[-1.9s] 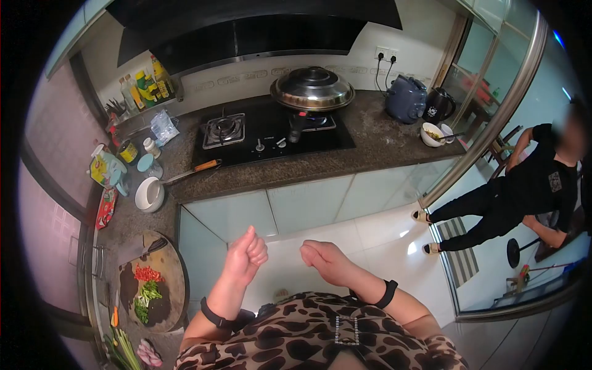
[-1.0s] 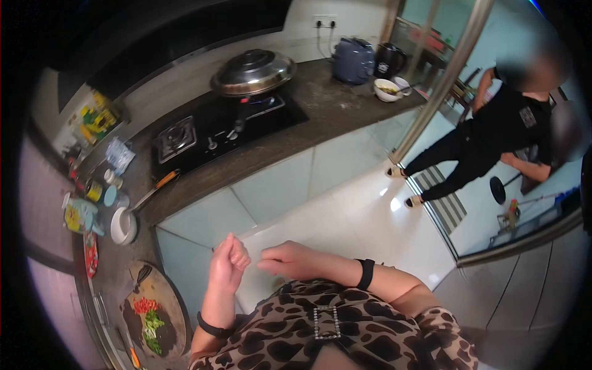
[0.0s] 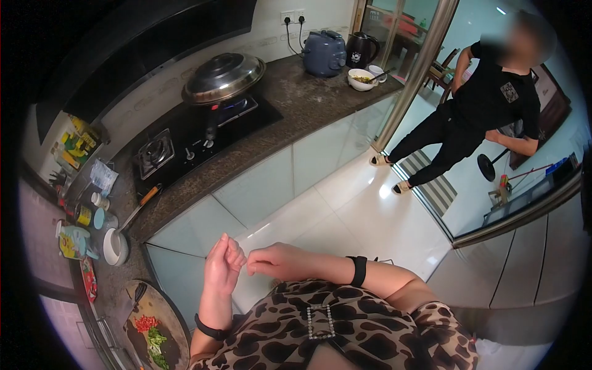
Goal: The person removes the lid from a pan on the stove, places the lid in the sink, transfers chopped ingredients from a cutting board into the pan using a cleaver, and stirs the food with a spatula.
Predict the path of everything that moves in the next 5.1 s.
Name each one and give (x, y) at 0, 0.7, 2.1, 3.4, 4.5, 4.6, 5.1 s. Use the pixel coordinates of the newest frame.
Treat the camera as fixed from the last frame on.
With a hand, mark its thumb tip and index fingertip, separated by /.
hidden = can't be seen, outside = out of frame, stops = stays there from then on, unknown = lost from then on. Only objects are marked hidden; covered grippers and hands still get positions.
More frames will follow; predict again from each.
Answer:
left hand: (222, 234)/(230, 249) (224, 232)/(231, 249) (216, 235)/(220, 260) (217, 240)/(223, 261) (227, 229)/(230, 251) stops
right hand: (253, 270)/(255, 273) (251, 270)/(250, 272) (249, 273)/(261, 274) (250, 269)/(254, 273) (266, 280)/(266, 284) (305, 328)/(294, 333) outside

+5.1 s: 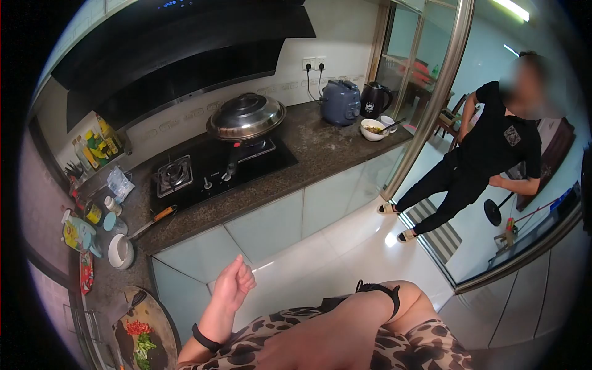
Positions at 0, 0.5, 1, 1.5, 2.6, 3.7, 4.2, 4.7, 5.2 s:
right hand: outside outside outside outside (416, 333)/(410, 336) (388, 342)/outside (428, 305)/(423, 317) (345, 238)/(344, 233) (248, 161)/(254, 166)

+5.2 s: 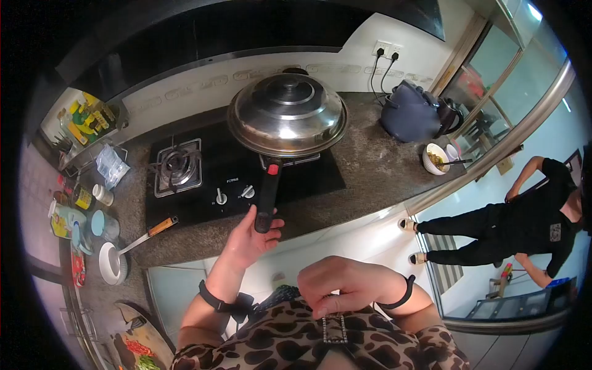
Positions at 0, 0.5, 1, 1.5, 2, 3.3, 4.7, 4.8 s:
left hand: (250, 206)/(272, 212) (259, 204)/(278, 207) (248, 208)/(270, 224) (255, 211)/(267, 220) (257, 209)/(273, 207) stops
right hand: (318, 320)/(322, 310) (329, 288)/(328, 286) (374, 273)/(369, 271) (306, 269)/(297, 263) (278, 256)/(260, 237) (287, 255)/(263, 238) stops

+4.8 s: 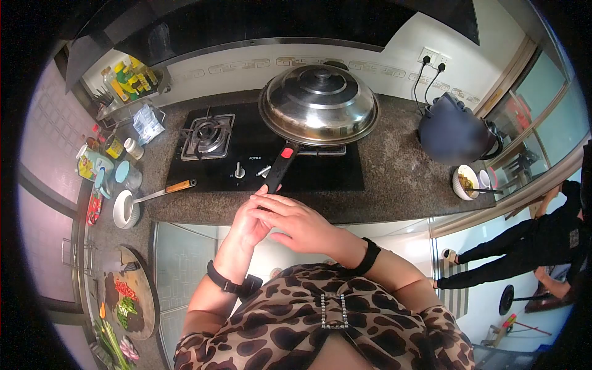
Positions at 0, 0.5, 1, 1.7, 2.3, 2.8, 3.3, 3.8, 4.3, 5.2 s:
stainless steel wok lid: (318, 103) (318, 103) (318, 103) (318, 103) (318, 103) (318, 103) (318, 103) (315, 104) (320, 105) (356, 73)
left hand: (261, 187)/(276, 188) (258, 187)/(275, 187) (259, 187)/(276, 187) (261, 187)/(276, 187) (261, 186)/(276, 186) (259, 188)/(276, 187) (259, 187)/(276, 186) (231, 200)/(255, 201) (209, 228)/(228, 224) (227, 220)/(244, 219)

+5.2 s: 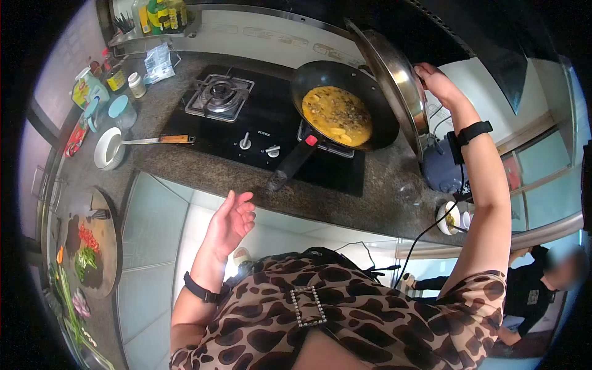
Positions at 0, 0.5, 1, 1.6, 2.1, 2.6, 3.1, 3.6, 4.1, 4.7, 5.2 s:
stainless steel wok lid: (393, 88) (383, 77) (378, 73) (295, 81) (93, 165) hidden hidden hidden hidden hidden hidden
left hand: (230, 192)/(250, 196) (221, 196)/(240, 199) (211, 197)/(229, 200) (162, 287)/(175, 283) outside outside unknown
right hand: (416, 66)/(411, 67) (406, 56)/(400, 57) (401, 52)/(395, 52) (315, 33)/(319, 21) (60, 157)/(50, 137) unknown

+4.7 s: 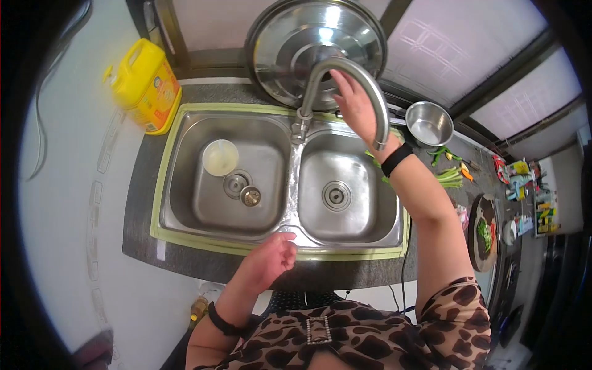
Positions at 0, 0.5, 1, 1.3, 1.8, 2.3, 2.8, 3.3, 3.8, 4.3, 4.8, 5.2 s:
metal spatula with wooden handle: (505, 251) (505, 251) (505, 251) (505, 251) (505, 251) (505, 251) (505, 251) (505, 251) (505, 249) (526, 267) (527, 326) (524, 340)
left hand: (277, 237)/(293, 238) (412, 266)/(418, 270) (484, 309)/(482, 308) (486, 265)/(488, 257) (486, 242)/(487, 231) (490, 258)/(489, 251) (509, 291)/(508, 291) (502, 289)/(500, 289) (506, 271)/(505, 272) (520, 284)/(519, 284) (521, 332)/(519, 335) (513, 339)/(512, 340)
right hand: (337, 98)/(334, 72) (455, 235)/(460, 229) (481, 329)/(480, 326) (484, 320)/(484, 317) (501, 264)/(504, 259) (500, 244)/(503, 238) (499, 307)/(498, 304) (504, 299)/(506, 294) (502, 268)/(506, 265) (519, 288)/(520, 284) (517, 336)/(520, 335) (516, 347)/(518, 346)

